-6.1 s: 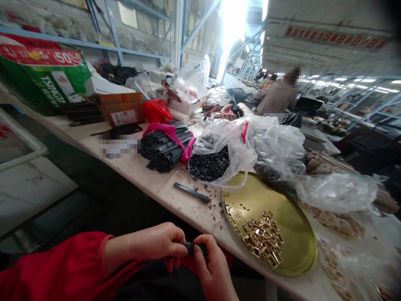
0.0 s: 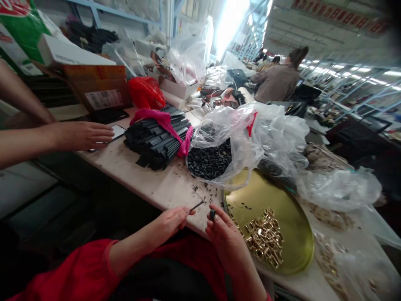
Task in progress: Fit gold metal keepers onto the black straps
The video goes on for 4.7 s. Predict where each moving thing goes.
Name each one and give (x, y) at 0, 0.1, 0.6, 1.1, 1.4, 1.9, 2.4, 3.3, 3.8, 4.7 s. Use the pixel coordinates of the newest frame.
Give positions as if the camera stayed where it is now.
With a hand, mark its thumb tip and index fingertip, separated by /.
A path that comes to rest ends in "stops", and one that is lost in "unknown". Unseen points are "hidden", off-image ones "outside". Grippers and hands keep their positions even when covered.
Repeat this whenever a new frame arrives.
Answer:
black strap: (193, 208) (193, 214) (195, 226) (183, 246) (195, 223) (200, 238) (204, 237) (227, 228) (208, 249) (206, 234)
gold metal buckle: hidden hidden hidden hidden hidden hidden hidden (239, 223) (222, 240) (197, 233)
small black loop: (212, 215) (211, 216) (207, 224) (210, 222) (215, 218) (204, 235) (210, 238) hidden hidden hidden
left hand: (191, 211)/(195, 215) (194, 215)/(194, 225) (197, 230)/(199, 234) (200, 232)/(206, 230) (200, 219)/(199, 226) (203, 239)/(195, 247) (207, 241)/(205, 232) (225, 233)/(222, 246) (211, 257)/(207, 269) (203, 239)/(194, 249)
right hand: (214, 215)/(212, 206) (213, 220)/(212, 209) (211, 222)/(206, 226) (214, 220)/(210, 221) (218, 218)/(217, 218) (206, 240)/(205, 230) (205, 242)/(203, 237) (246, 219)/(240, 226) (223, 243)/(223, 241) (203, 237)/(204, 239)

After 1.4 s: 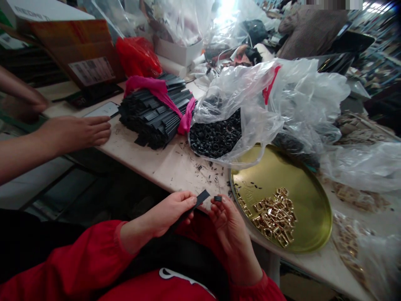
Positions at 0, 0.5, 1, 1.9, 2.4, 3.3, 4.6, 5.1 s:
black strap: (195, 203) (203, 239) (230, 239) (263, 234) hidden (206, 227) (178, 125) (190, 224)
gold metal buckle: hidden hidden hidden (245, 204) (224, 223) (197, 214) hidden (196, 196)
small black loop: (217, 199) (205, 216) (212, 218) hidden hidden hidden hidden hidden
small black loop: hidden hidden hidden hidden hidden hidden (206, 147) (207, 194)
left hand: (201, 200)/(200, 207) (204, 220)/(195, 227) (208, 222)/(207, 212) (228, 215)/(224, 227) (211, 239)/(206, 250) (203, 221)/(193, 230) (193, 156)/(191, 165) (198, 200)/(207, 194)
right hand: (221, 198)/(220, 198) (207, 221)/(207, 211) (206, 223)/(204, 218) (254, 201)/(246, 207) (224, 226)/(225, 223) (204, 217)/(205, 219) (207, 145)/(209, 150) (209, 192)/(206, 192)

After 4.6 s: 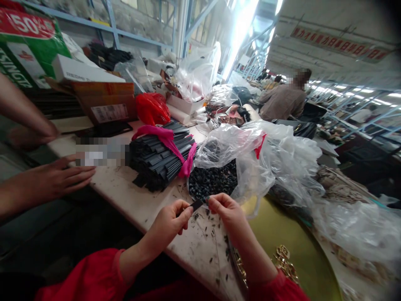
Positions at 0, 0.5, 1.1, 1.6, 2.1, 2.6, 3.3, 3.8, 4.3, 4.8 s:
black strap: (193, 207) (203, 276) outside (196, 289) (202, 273) (202, 249) (183, 230) (195, 241) stops
black strap: hidden hidden hidden hidden hidden hidden hidden (204, 256) (194, 263) (179, 241)
gold metal buckle: hidden (196, 259) (204, 284) (211, 281) (212, 268) hidden hidden (217, 234) stops
small black loop: (207, 200) (209, 266) hidden hidden hidden hidden hidden hidden hidden hidden
left hand: (195, 211)/(191, 220) (199, 275)/(208, 264) (194, 296)/(187, 288) (199, 298)/(196, 288) (201, 282)/(203, 272) (203, 253)/(198, 255) (169, 153)/(164, 150) outside (198, 239)/(193, 236) (190, 225)/(191, 224)
right hand: (209, 198)/(210, 202) (211, 265)/(207, 262) outside (200, 282)/(198, 285) (207, 270)/(200, 263) (209, 246)/(204, 235) (198, 234)/(198, 220) (202, 250)/(191, 257) (187, 258)/(181, 279) (226, 192)/(223, 192)

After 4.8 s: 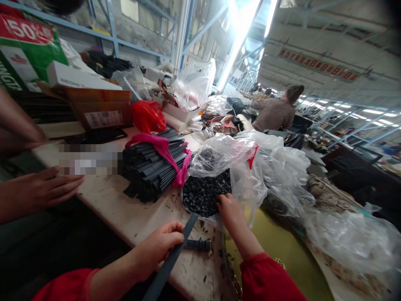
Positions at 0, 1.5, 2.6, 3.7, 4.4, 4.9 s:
black strap: (172, 258) outside outside outside outside (192, 276)
gold metal buckle: hidden hidden outside outside outside (182, 274)
left hand: (185, 240)/(185, 239) outside outside outside outside (192, 287)/(190, 274)
right hand: (221, 202)/(218, 202) outside/(203, 296) outside outside outside (206, 264)/(196, 280)

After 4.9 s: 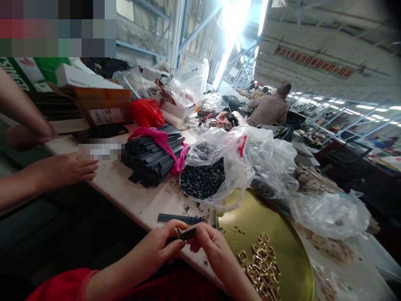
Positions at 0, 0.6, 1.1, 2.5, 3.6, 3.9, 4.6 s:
black strap: (187, 234) (185, 205) (184, 260) (184, 267) (184, 300) (183, 297) (185, 260)
gold metal buckle: (179, 232) (179, 245) (180, 259) (200, 259) (206, 290) (202, 292) (199, 262)
small black loop: hidden (200, 200) (192, 258) hidden hidden hidden hidden
left hand: (186, 240)/(186, 235) (187, 207)/(186, 216) (184, 266)/(191, 255) (188, 280)/(190, 276) outside/(201, 290) outside (188, 266)/(183, 279)
right hand: (197, 224)/(190, 237) (202, 194)/(202, 202) (199, 253)/(194, 254) (192, 254)/(190, 256) (195, 289)/(190, 291) (192, 288)/(189, 291) (193, 257)/(185, 255)

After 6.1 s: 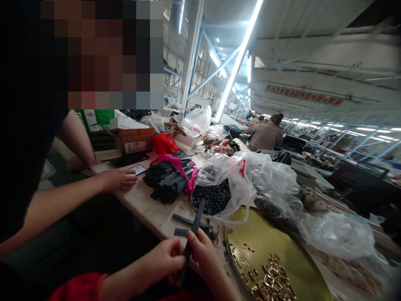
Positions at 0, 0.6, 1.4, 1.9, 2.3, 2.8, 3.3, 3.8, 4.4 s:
black strap: (192, 237) (183, 233) (196, 217) (201, 247) (210, 264) (214, 261) (213, 241) (203, 249) (203, 270)
gold metal buckle: hidden hidden hidden hidden hidden (255, 274) (230, 260) (209, 258) (210, 262)
small black loop: hidden hidden (207, 214) (208, 242) hidden hidden hidden hidden hidden
left hand: (188, 250)/(186, 249) (191, 216)/(195, 218) (197, 219)/(198, 230) (199, 250)/(196, 265) (212, 266)/(213, 255) (215, 260)/(209, 274) (219, 245)/(221, 247) (207, 255)/(206, 266) (204, 274)/(200, 290)

